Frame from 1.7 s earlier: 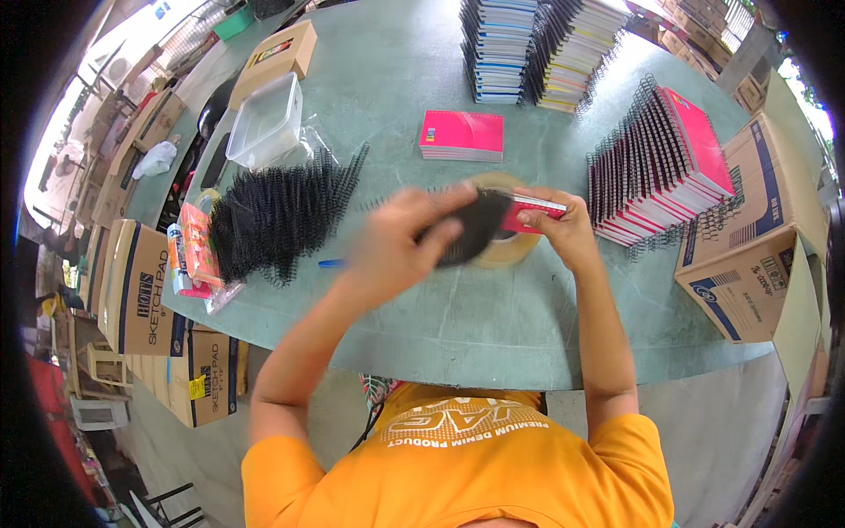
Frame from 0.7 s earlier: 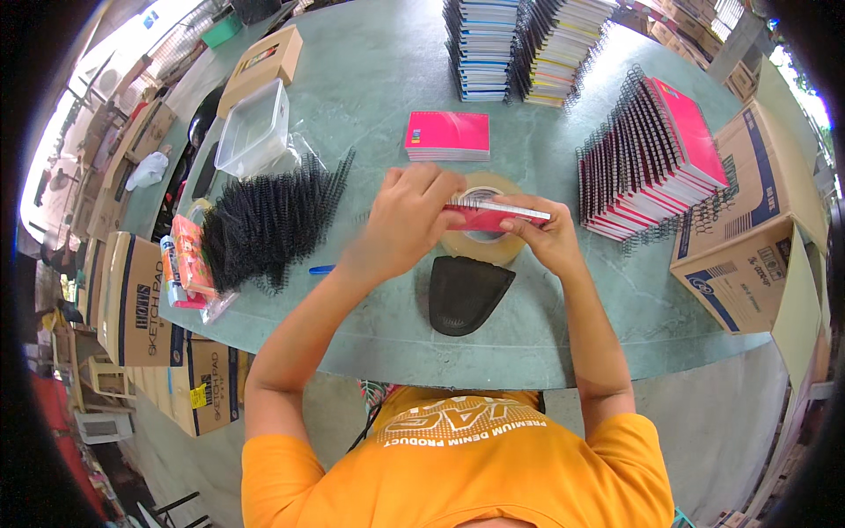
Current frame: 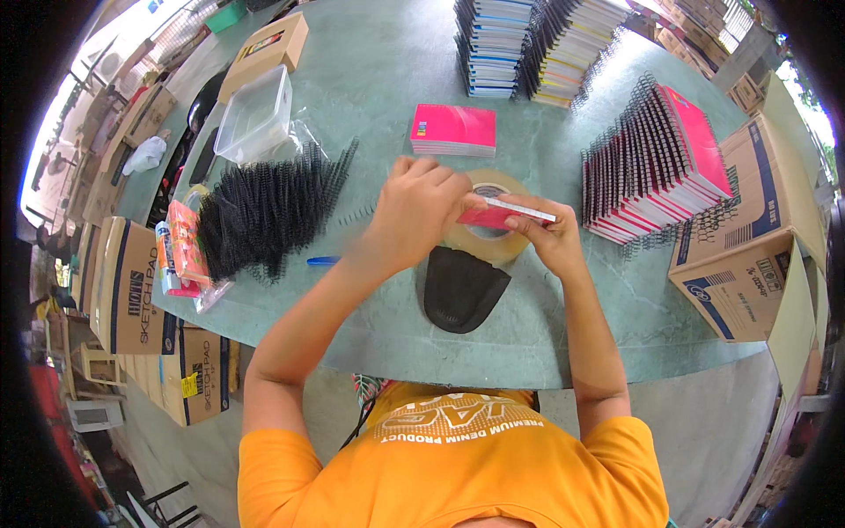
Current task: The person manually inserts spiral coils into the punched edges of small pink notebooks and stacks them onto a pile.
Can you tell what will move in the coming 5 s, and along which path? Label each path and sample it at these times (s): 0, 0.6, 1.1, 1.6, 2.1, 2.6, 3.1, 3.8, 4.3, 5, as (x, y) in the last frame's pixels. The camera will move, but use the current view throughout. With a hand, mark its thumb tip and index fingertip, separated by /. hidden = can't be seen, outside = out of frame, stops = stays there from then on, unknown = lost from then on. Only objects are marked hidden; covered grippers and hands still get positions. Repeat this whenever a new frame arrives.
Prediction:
black rubber pad: (463, 288) (420, 208) (449, 197) (479, 206) (496, 204) (485, 309) stops
small pink notebook: (494, 215) (498, 216) (500, 221) (509, 223) (524, 223) (491, 210) (476, 210) (708, 174) (694, 130) (700, 141)
black spiral coil: (380, 211) (466, 201) (490, 207) (516, 215) (536, 218) (478, 197) (466, 194) (709, 156) (672, 125) (677, 131)
left hand: (477, 209)/(463, 192) (421, 225)/(416, 192) (437, 211)/(448, 176) (469, 221)/(489, 191) (488, 194)/(489, 155) (518, 234)/(526, 200) (531, 232)/(538, 216) (460, 160)/(449, 118) (445, 204)/(439, 184) (354, 188)/(343, 181)
right hand: (507, 223)/(499, 200) (509, 213)/(502, 203) (507, 222)/(505, 203) (503, 236)/(494, 212) (503, 237)/(491, 217) (518, 216)/(509, 192) (515, 222)/(512, 223) (685, 186)/(687, 153) (688, 173)/(697, 142) (436, 142)/(435, 129)

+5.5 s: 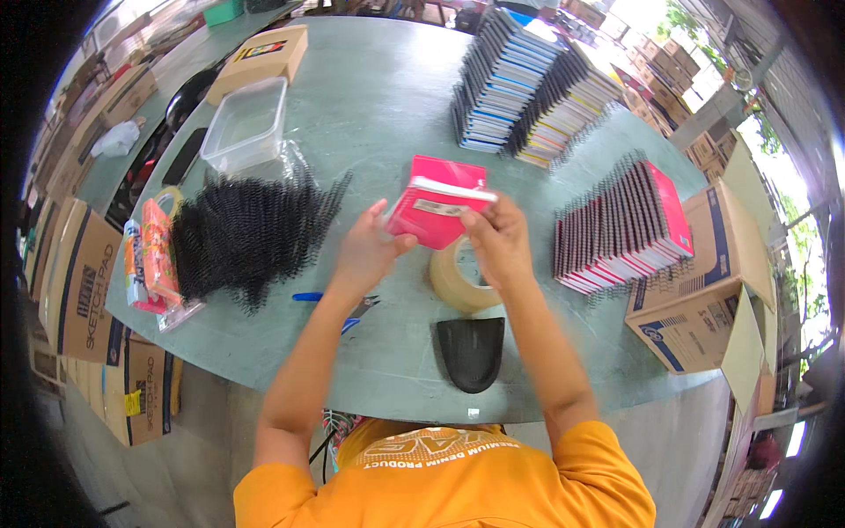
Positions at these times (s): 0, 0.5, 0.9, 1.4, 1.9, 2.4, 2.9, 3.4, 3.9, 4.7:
black rubber pad: (470, 351) (470, 351) (470, 351) (470, 351) (470, 351) (470, 351) (470, 351) (470, 351) (472, 352) (450, 288)
small pink notebook: (437, 211) (512, 283) (496, 274) (495, 262) (494, 258) (498, 265) (499, 267) (505, 263) (492, 260) (485, 258)
black spiral coil: hidden hidden (335, 199) (358, 213) (390, 234) (405, 277) (407, 283) (429, 246) (410, 248) (431, 240)
left hand: (407, 239)/(395, 227) (435, 269)/(430, 254) (334, 219)/(318, 214) (335, 196)/(327, 187) (406, 239)/(400, 237) (439, 265)/(429, 264) (428, 248)/(425, 267) (433, 252)/(426, 241) (454, 343)/(452, 302) (429, 272)/(440, 241)
right hand: (458, 224)/(458, 201) (479, 284)/(485, 264) (453, 263)/(459, 249) (451, 255)/(458, 245) (459, 253)/(459, 244) (468, 264)/(464, 250) (466, 265)/(461, 250) (453, 249)/(456, 237) (498, 261)/(501, 243) (487, 267)/(481, 243)

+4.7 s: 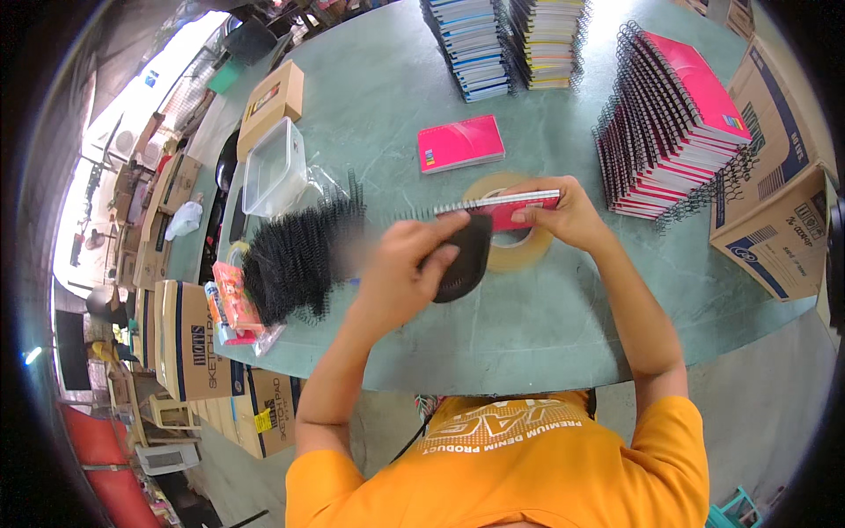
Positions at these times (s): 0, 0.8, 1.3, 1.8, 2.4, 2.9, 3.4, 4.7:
black rubber pad: (458, 256) (490, 234) (503, 303) stops
small pink notebook: (499, 211) (515, 211) (480, 219) (494, 215) (482, 222) (507, 198) (690, 28) (696, 73)
black spiral coil: (429, 213) (454, 213) (469, 214) (490, 211) (471, 212) (509, 176) (746, 53) hidden
left hand: (437, 245)/(440, 210) (477, 242)/(487, 207) (503, 288)/(506, 263) (501, 221)/(491, 197) (543, 224)/(545, 207) (473, 209)/(462, 173) (503, 249)/(505, 219) (416, 232)/(411, 219)
right hand: (513, 218)/(500, 193) (509, 226)/(491, 204) (507, 225)/(488, 201) (521, 223)/(506, 202) (530, 223)/(520, 219) (544, 198)/(540, 176) (707, 28)/outside (462, 163)/(454, 147)

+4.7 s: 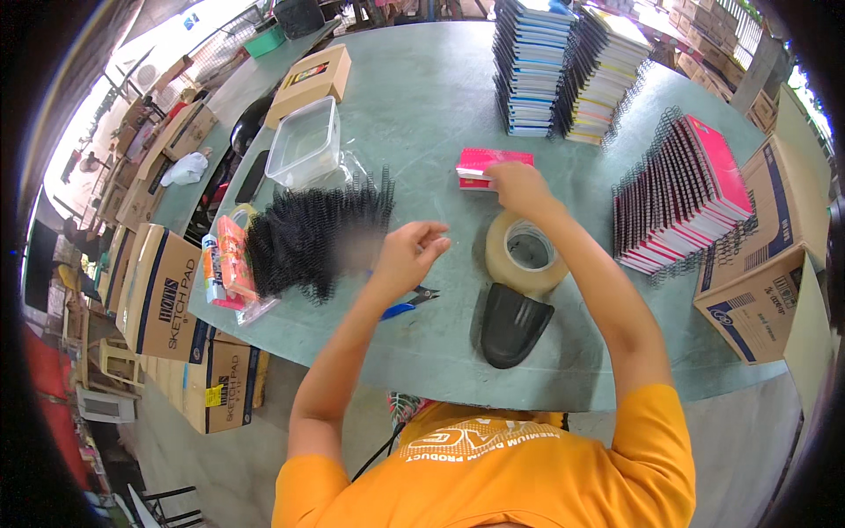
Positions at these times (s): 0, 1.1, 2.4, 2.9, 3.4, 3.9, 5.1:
black rubber pad: (514, 325) (514, 325) (514, 325) (514, 325) (514, 325) (514, 325) (519, 266)
small pink notebook: (495, 165) (549, 235) (545, 239) (545, 239) (542, 244) (540, 245) (534, 245)
black spiral coil: hidden (399, 186) (471, 234) (479, 232) (476, 232) (473, 228) (492, 223)
left hand: (444, 242)/(440, 229) (409, 200)/(395, 187) (492, 234)/(484, 229) (492, 233)/(483, 232) (489, 222)/(475, 221) (484, 237)/(470, 224) (493, 249)/(506, 217)
right hand: (493, 191)/(489, 175) (531, 235)/(527, 224) (511, 229)/(507, 217) (513, 231)/(510, 219) (512, 236)/(505, 226) (502, 230)/(505, 219) (545, 250)/(538, 230)

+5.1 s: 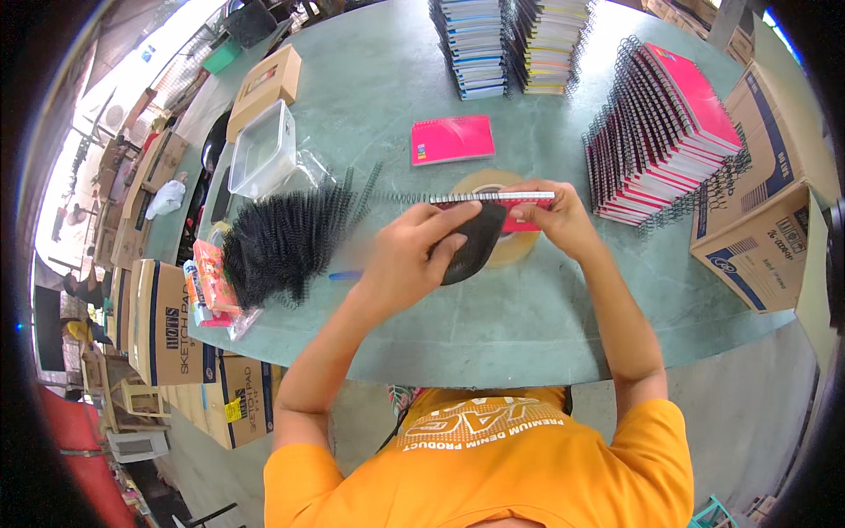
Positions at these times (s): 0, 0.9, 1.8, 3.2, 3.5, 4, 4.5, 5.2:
black rubber pad: (467, 240) (509, 258) (489, 298) stops
small pink notebook: (494, 213) (486, 213) (491, 217) (724, 80) (700, 90) (706, 96) stops
small pink notebook: (452, 139) (452, 139) (452, 139) (452, 139) (452, 139) (452, 139) (451, 141) (516, 214)
black spiral coil: (436, 198) (474, 205) (467, 205) (719, 70) (681, 82) (681, 90) stops
left hand: (443, 226)/(449, 190) (494, 248)/(504, 216) (529, 225)/(534, 207) (503, 161)/(476, 125) (484, 193)/(478, 177) (403, 235)/(401, 227) (403, 209)/(398, 202) (414, 176)/(401, 159)
right hand: (509, 215)/(499, 194) (506, 227)/(492, 205) (527, 222)/(519, 208) (720, 138)/(719, 103) (714, 137)/(705, 107) (690, 115)/(675, 77) (438, 166)/(438, 148) (498, 207)/(491, 194)

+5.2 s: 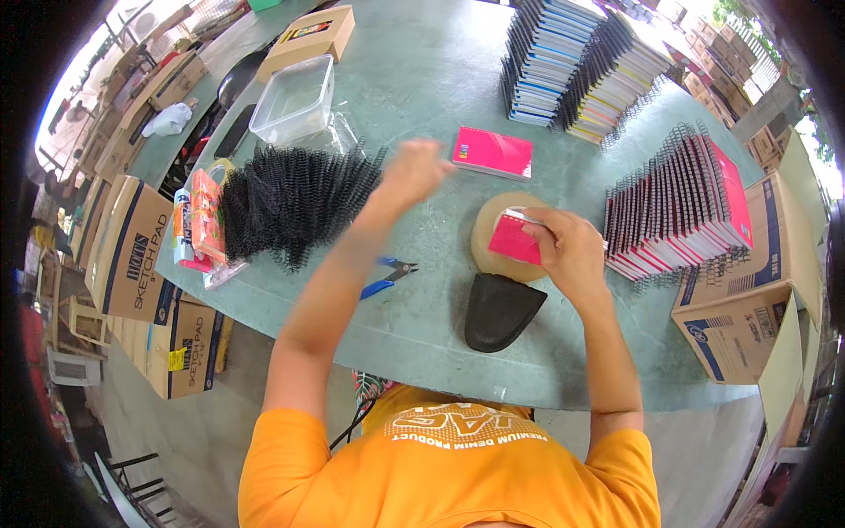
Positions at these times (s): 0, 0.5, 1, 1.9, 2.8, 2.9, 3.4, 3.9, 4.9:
black rubber pad: (500, 310) (500, 310) (500, 310) (500, 310) (499, 247) (482, 180) (512, 200) (543, 190) (518, 317)
small pink notebook: (541, 242) (539, 233) (537, 236) (534, 233) (531, 234) (533, 234) (529, 240) (523, 237) (517, 234)
black spiral coil: (407, 172) (465, 217) (466, 212) (471, 207) (461, 191) (508, 208) (529, 223) (546, 230) (531, 223)
left hand: (447, 175)/(438, 155) (475, 226)/(475, 209) (479, 206)/(471, 219) (472, 217)/(460, 205) (464, 239)/(484, 207) (468, 213)/(488, 175) (490, 211)/(504, 173) (518, 212)/(538, 178) (540, 243)/(538, 218)
right hand: (529, 230)/(526, 217) (524, 223)/(514, 211) (521, 231)/(509, 219) (499, 217)/(503, 206) (541, 243)/(541, 223) (541, 245)/(541, 224) (541, 249)/(539, 229) (536, 253)/(533, 229) (558, 250)/(552, 229)

